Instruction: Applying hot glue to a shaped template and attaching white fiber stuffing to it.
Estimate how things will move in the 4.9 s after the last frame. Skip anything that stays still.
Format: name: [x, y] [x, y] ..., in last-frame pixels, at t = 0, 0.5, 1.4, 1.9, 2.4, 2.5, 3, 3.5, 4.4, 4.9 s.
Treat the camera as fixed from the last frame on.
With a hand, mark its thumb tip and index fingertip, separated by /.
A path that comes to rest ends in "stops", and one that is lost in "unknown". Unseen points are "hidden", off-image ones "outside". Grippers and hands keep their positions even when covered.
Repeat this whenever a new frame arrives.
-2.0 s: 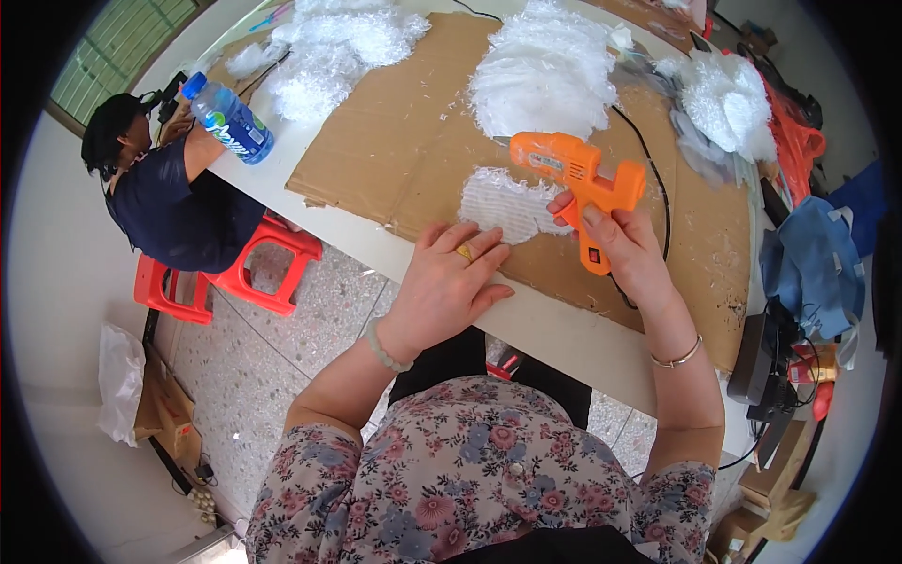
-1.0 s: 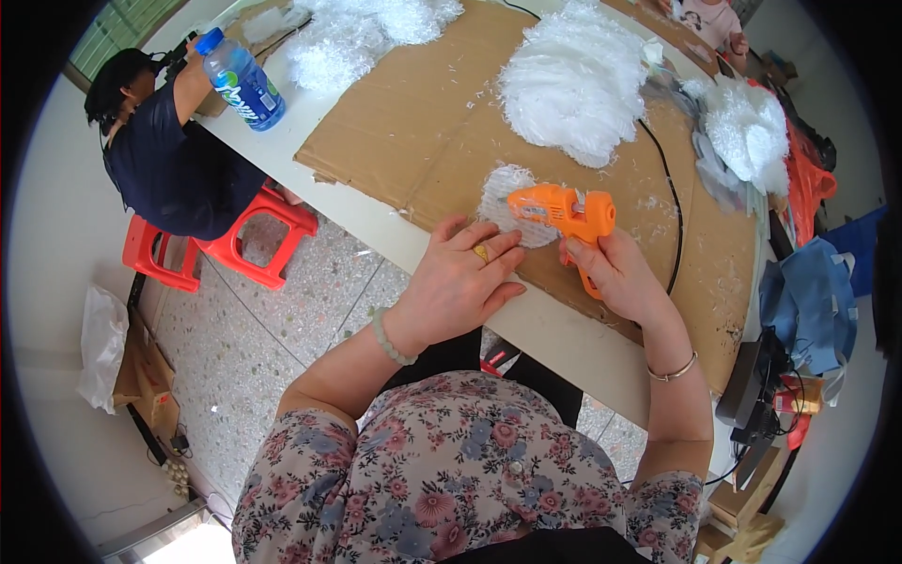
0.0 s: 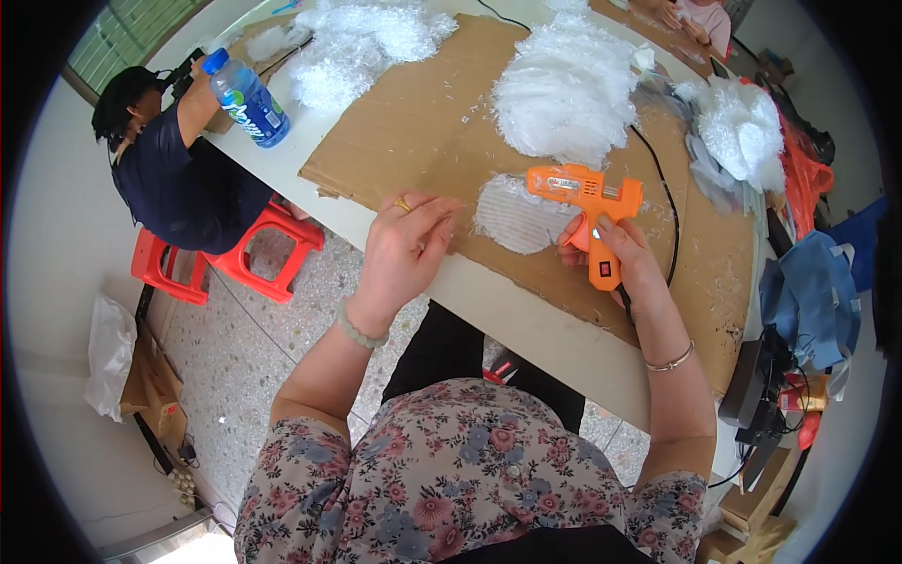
orange hot glue gun: [589, 197] [623, 185] [609, 188] [608, 189] [602, 190] [602, 190] [601, 189] [601, 190] [599, 189] [627, 188]
left hand: [450, 223]/[458, 207] [482, 174]/[478, 172] [476, 174]/[472, 172] [467, 174]/[466, 175] [492, 194]/[497, 195] [494, 179]/[501, 180] [514, 163]/[521, 154] [466, 209]/[459, 201] [479, 219]/[480, 210] [488, 202]/[494, 194]
right hand: [601, 215]/[575, 221] [632, 202]/[603, 195] [611, 201]/[584, 195] [608, 198]/[580, 195] [602, 200]/[575, 196] [603, 198]/[576, 194] [599, 200]/[573, 194] [600, 200]/[575, 194] [594, 197]/[569, 195] [627, 202]/[596, 201]

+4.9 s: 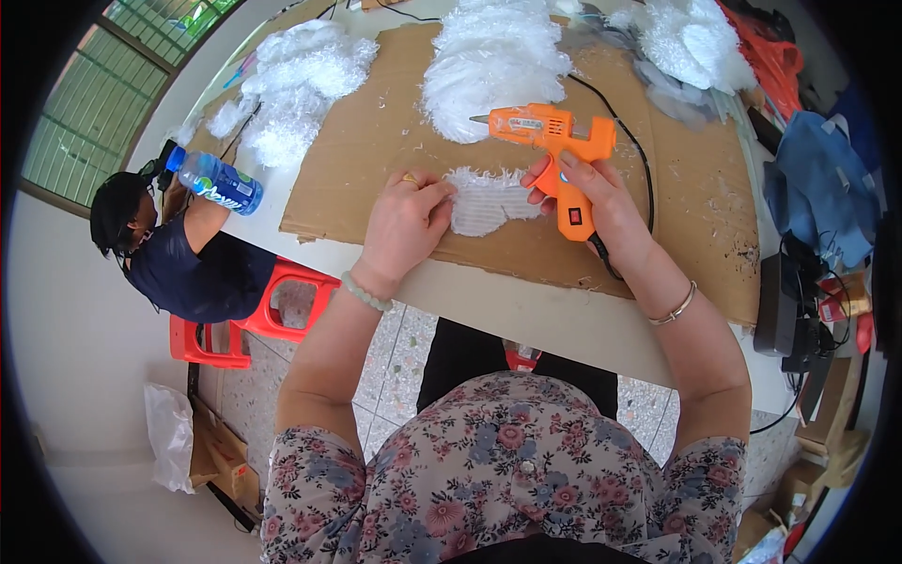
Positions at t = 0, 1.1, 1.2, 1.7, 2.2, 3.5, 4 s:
orange hot glue gun: [561, 140] [617, 189] [616, 189] [622, 194] [619, 204] [581, 209] [566, 218]
white mesh template with fiber fringe: [490, 202] [509, 194] [509, 194] [510, 194] [510, 195] [496, 199] [494, 198]
left hand: [444, 201]/[447, 191] [484, 222]/[479, 199] [483, 222]/[479, 199] [479, 216]/[478, 198] [479, 214]/[478, 200] [451, 193]/[469, 172] [452, 186]/[466, 168]
right hand: [564, 154]/[537, 165] [614, 208]/[608, 213] [613, 208]/[608, 213] [622, 214]/[617, 225] [618, 228]/[618, 234] [585, 234]/[589, 238] [568, 245]/[574, 245]

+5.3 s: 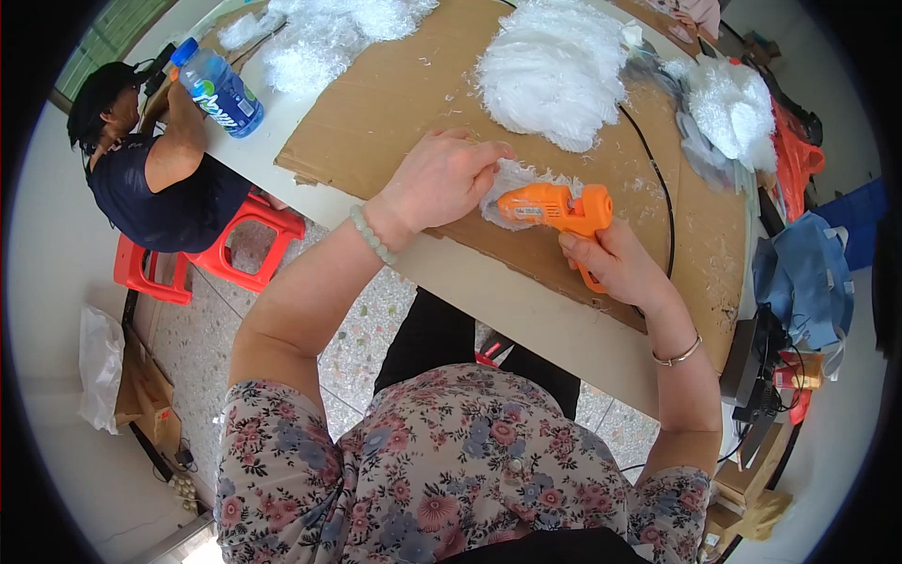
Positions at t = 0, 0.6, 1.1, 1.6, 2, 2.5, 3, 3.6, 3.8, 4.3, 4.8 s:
orange hot glue gun: [567, 211] [600, 232] [613, 226] [599, 232] [628, 164] [588, 147] [588, 148] [637, 129] [654, 129] [650, 148] [659, 162]
white mesh template with fiber fringe: [519, 183] [530, 196] [530, 195] [528, 193] [529, 194] [521, 193] [520, 189] [541, 184] [551, 196] [557, 201] [530, 179]
left hand: [490, 166]/[507, 157] [488, 172]/[506, 158] [480, 174]/[508, 159] [476, 175]/[506, 160] [474, 177]/[502, 164] [464, 203]/[471, 194] [486, 183]/[476, 183] [493, 217]/[504, 211] [493, 215]/[504, 208] [502, 191]/[519, 189] [611, 213]/[603, 198]
right hand: [565, 242]/[570, 248] [603, 260]/[602, 263] [611, 253]/[610, 254] [603, 254]/[595, 258] [629, 178]/[601, 180] [579, 159]/[559, 173] [582, 156]/[557, 172] [629, 151]/[597, 139] [657, 138]/[620, 131] [659, 151]/[627, 148] [668, 169]/[636, 165]

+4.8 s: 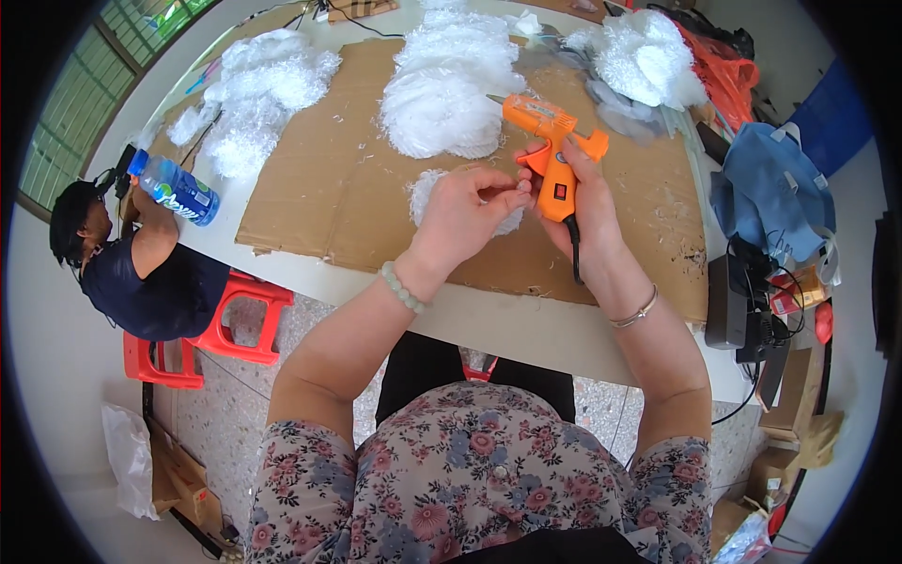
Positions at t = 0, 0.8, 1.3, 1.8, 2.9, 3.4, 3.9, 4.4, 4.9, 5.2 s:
orange hot glue gun: [557, 137] [592, 138] [612, 168] [569, 172] [544, 165] [537, 170] [541, 168] [531, 169] [513, 180] [530, 165]
white mesh template with fiber fringe: [440, 197] [498, 211] [495, 208] [489, 201] [484, 202] [474, 205] [486, 205] [477, 211] [460, 204] [461, 205]
left hand: [525, 202]/[516, 191] [482, 215]/[490, 199] [492, 240]/[497, 215] [495, 226]/[493, 225] [483, 226]/[498, 222] [473, 230]/[474, 214] [470, 214]/[465, 213] [463, 200]/[461, 194] [446, 241]/[445, 215] [456, 240]/[452, 218]
right hand: [568, 140]/[535, 149] [603, 142]/[573, 147] [619, 172]/[591, 179] [562, 196]/[550, 193] [537, 175]/[522, 187] [530, 176]/[515, 192] [536, 182]/[517, 188] [522, 181]/[505, 188] [507, 194]/[489, 198] [529, 181]/[505, 180]

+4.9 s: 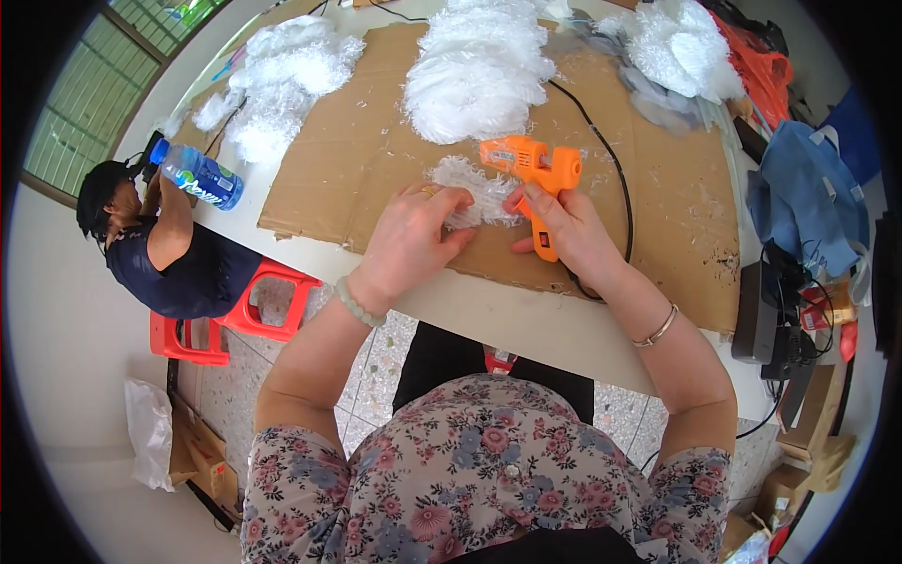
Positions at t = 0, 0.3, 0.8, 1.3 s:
orange hot glue gun: [537, 169] [554, 154] [544, 163] [533, 155]
left hand: [466, 231]/[465, 204] [478, 230]/[473, 207] [480, 202]/[475, 197] [475, 192]/[469, 180]
right hand: [530, 184]/[512, 188] [552, 171]/[528, 169] [535, 181]/[515, 182] [523, 165]/[509, 170]

